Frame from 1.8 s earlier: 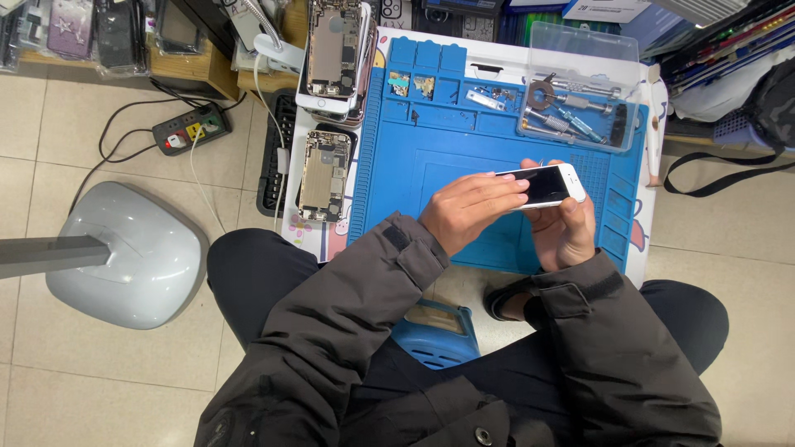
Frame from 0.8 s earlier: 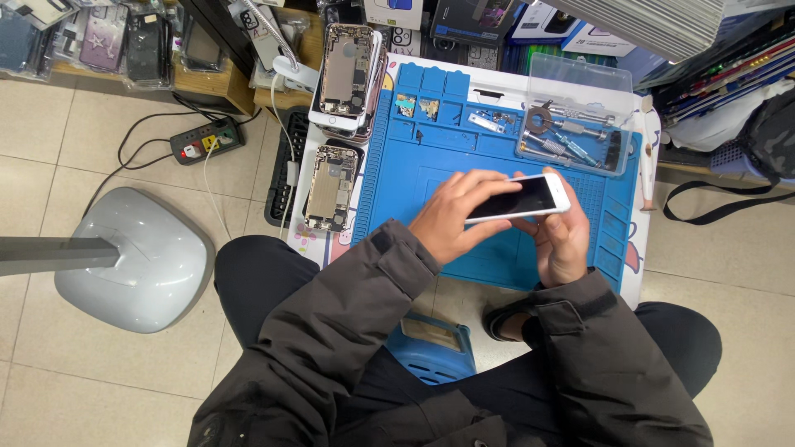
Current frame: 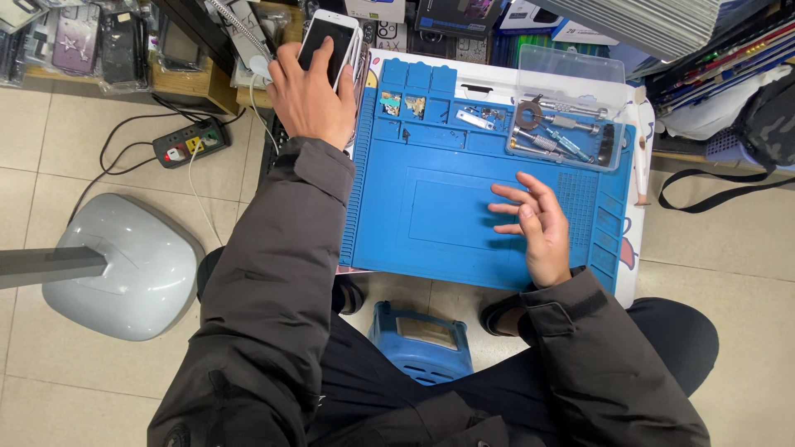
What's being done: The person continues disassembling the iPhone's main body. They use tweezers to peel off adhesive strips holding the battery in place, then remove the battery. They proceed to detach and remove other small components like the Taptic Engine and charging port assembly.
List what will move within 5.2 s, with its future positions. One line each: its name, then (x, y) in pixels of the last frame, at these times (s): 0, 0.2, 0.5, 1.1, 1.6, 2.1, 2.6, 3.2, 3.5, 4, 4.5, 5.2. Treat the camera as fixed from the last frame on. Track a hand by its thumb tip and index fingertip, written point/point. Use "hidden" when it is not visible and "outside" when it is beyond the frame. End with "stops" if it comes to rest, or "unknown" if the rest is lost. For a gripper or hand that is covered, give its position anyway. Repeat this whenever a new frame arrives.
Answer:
white iPhone with black screen: (325, 52) (327, 56) (328, 59) (326, 58) (332, 62) (334, 75) stops
opened iPhone body with exposed internals: hidden hidden hidden hidden hidden hidden (316, 188) (409, 210) (462, 225) (471, 230) stops
curved metal tweezers: hidden hidden (530, 186) (530, 186) (530, 186) (530, 186) (530, 215) (555, 211) (558, 203) (546, 190) stops
left hand: (347, 66)/(328, 41) (355, 70)/(328, 47) (349, 80)/(328, 48) (350, 74)/(320, 42) (359, 90)/(314, 41) (352, 92)/(287, 34) (346, 196)/(291, 160) (443, 221)/(398, 172) (474, 217)/(460, 206) (486, 220)/(468, 186) (455, 209)/(449, 188) (492, 230)/(487, 197)
right hand: (523, 208)/(520, 173) (521, 209)/(514, 178) (513, 212)/(508, 185) (507, 212)/(501, 198) (504, 214)/(500, 200) (510, 209)/(520, 191) (528, 222)/(534, 213) (549, 216)/(555, 213) (543, 193)/(549, 198) (502, 207)/(502, 193) (497, 202)/(497, 194) (565, 140)/(570, 136)

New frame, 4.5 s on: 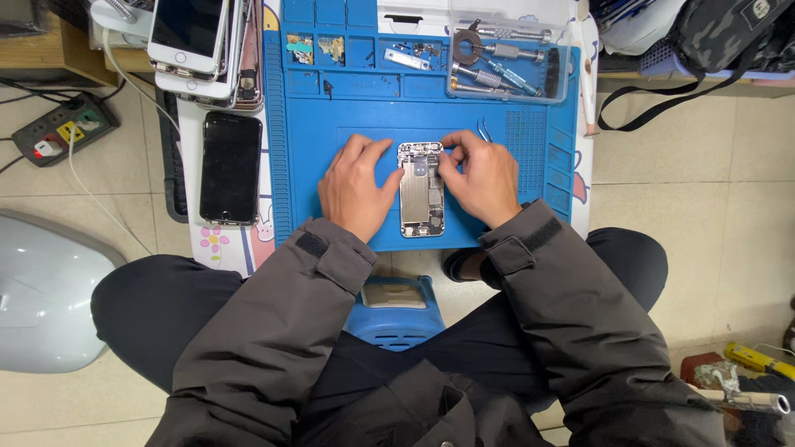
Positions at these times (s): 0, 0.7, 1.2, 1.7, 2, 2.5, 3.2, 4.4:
light blue precision screwdriver: (514, 78) (514, 78) (514, 78) (506, 76) (525, 72) (490, 133) (472, 133) (469, 137)
left hand: (399, 170)/(389, 147) (443, 187)/(433, 151) (439, 189)/(433, 152) (440, 189)/(434, 149) (440, 189)/(434, 150) (441, 189)/(435, 150) (440, 190)/(434, 151) (440, 191)/(429, 156)
right hand: (444, 155)/(443, 146) (509, 72)/(514, 67) (517, 62)/(524, 42) (511, 76)/(516, 68) (523, 71)/(526, 65) (469, 136)/(476, 129) (460, 132)/(462, 134) (451, 142)/(462, 118)

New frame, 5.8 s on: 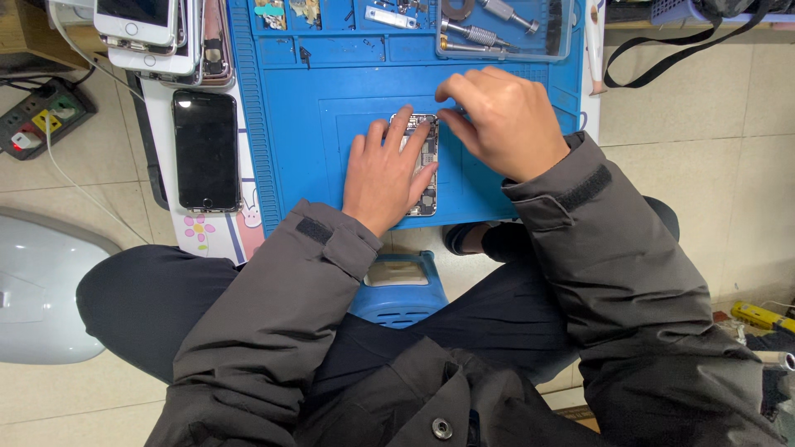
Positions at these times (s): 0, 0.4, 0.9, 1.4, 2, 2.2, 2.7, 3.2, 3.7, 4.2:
light blue precision screwdriver: (452, 109) (454, 107) (458, 107) (481, 88) (476, 84) (474, 82) (474, 82) (484, 76) (523, 28) (504, 30)
left hand: (436, 162)/(425, 123) (437, 164)/(424, 123) (437, 163)/(424, 122) (436, 163)/(425, 122) (438, 150)/(411, 105) (432, 140)/(406, 98) (439, 133)/(416, 89) stops
right hand: (441, 109)/(444, 97) (442, 106)/(452, 96) (455, 109)/(454, 106) (460, 91)/(473, 79) (461, 80)/(476, 68) (460, 79)/(473, 65) (459, 80)/(468, 66) (470, 71)/(476, 61) (513, 24)/(509, 14) (529, 32)/(505, 24)

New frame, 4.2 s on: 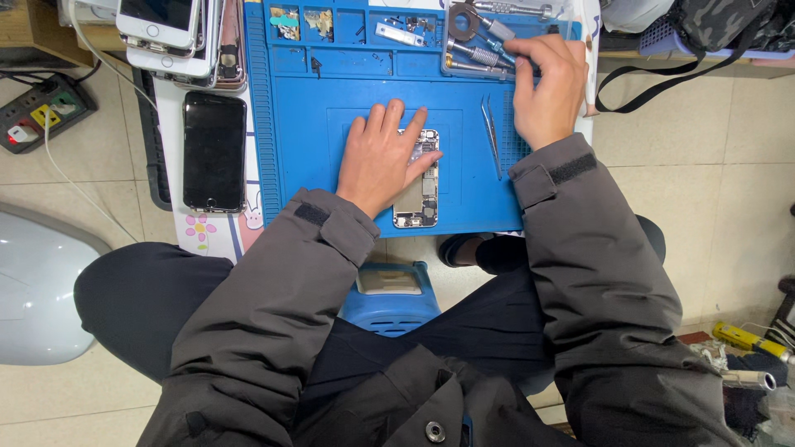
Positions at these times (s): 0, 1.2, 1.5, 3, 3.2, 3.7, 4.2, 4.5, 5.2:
curved metal tweezers: (492, 138) (501, 111) (501, 111) (473, 109) (488, 93) (490, 91) (492, 119) (471, 134) (467, 141)
left hand: (439, 152)/(420, 108) (438, 149)/(418, 100) (439, 150)/(425, 100) (437, 150)/(412, 108) (435, 148)/(411, 101) (436, 149)/(412, 102) (432, 164)/(418, 125) (430, 172)/(426, 141) (428, 173)/(434, 134)
right hand: (528, 56)/(506, 48) (486, 111)/(497, 103) (479, 110)/(485, 104) (449, 104)/(448, 101) (464, 90)/(466, 85) (466, 89)/(468, 84) (478, 106)/(474, 98) (478, 129)/(466, 115) (513, 48)/(519, 35)

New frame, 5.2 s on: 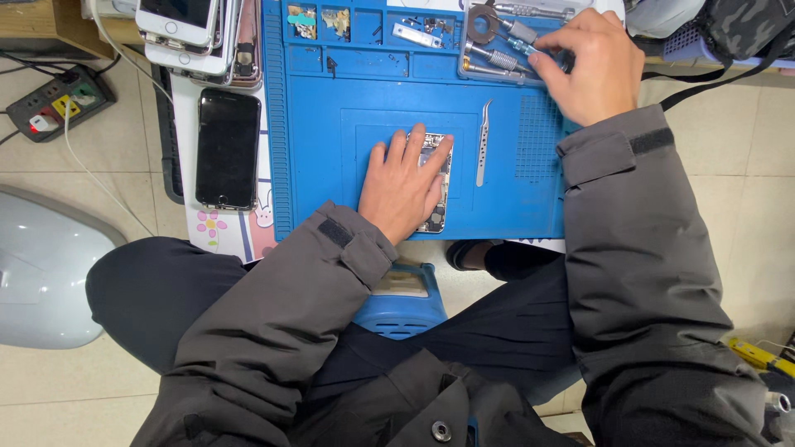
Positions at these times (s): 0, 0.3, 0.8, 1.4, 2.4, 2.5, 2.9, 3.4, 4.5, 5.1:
light blue precision screwdriver: (529, 51) (540, 55) (500, 102) (473, 117) (443, 111) (444, 112) (449, 119) (454, 127) (473, 122) (485, 117)
right hand: (534, 51)/(541, 37) (527, 56)/(539, 45) (484, 102)/(489, 101) (459, 120)/(462, 118) (435, 113)/(455, 119) (438, 112)/(443, 105) (454, 129)/(445, 111) (462, 131)/(447, 114) (462, 124)/(470, 114) (473, 116)/(482, 103)

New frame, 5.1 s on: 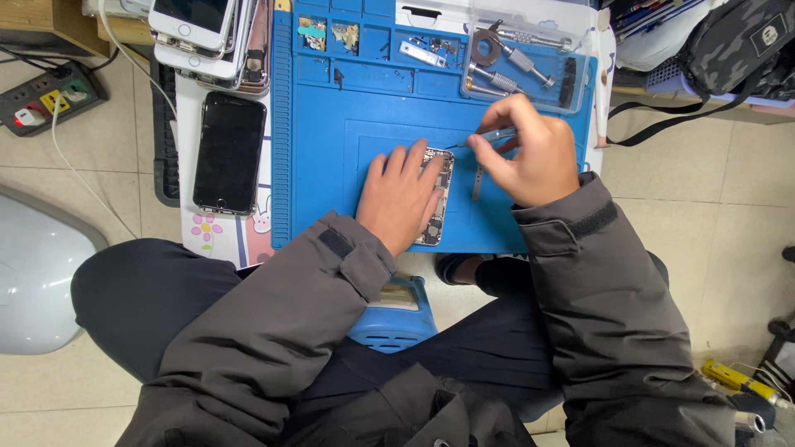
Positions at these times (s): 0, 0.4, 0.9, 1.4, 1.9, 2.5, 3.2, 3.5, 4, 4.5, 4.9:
light blue precision screwdriver: (491, 137) (511, 144) (508, 145) (548, 79) (539, 82) stops
curved metal tweezers: (479, 171) (479, 171) (479, 171) (479, 171) (479, 171) (523, 163) (576, 159) (601, 158) (582, 160) (570, 162) (566, 161)
left hand: (441, 190)/(439, 160) (443, 164)/(444, 153) (438, 161)/(443, 161) (444, 165)/(449, 156) (444, 165)/(448, 168) (445, 161)/(447, 164) (450, 166)/(453, 168) (454, 171)/(462, 169) (457, 177)/(465, 178) (457, 179)/(461, 182) (458, 179)/(466, 176)
right hand: (476, 135)/(486, 123) (490, 136)/(512, 132) (487, 138)/(506, 132) (534, 71)/(533, 67) (526, 97)/(530, 96) (499, 153)/(505, 151) (508, 147)/(513, 144) (510, 162)/(510, 160) (493, 161)/(487, 170) (488, 163)/(482, 173) (490, 159)/(482, 174)

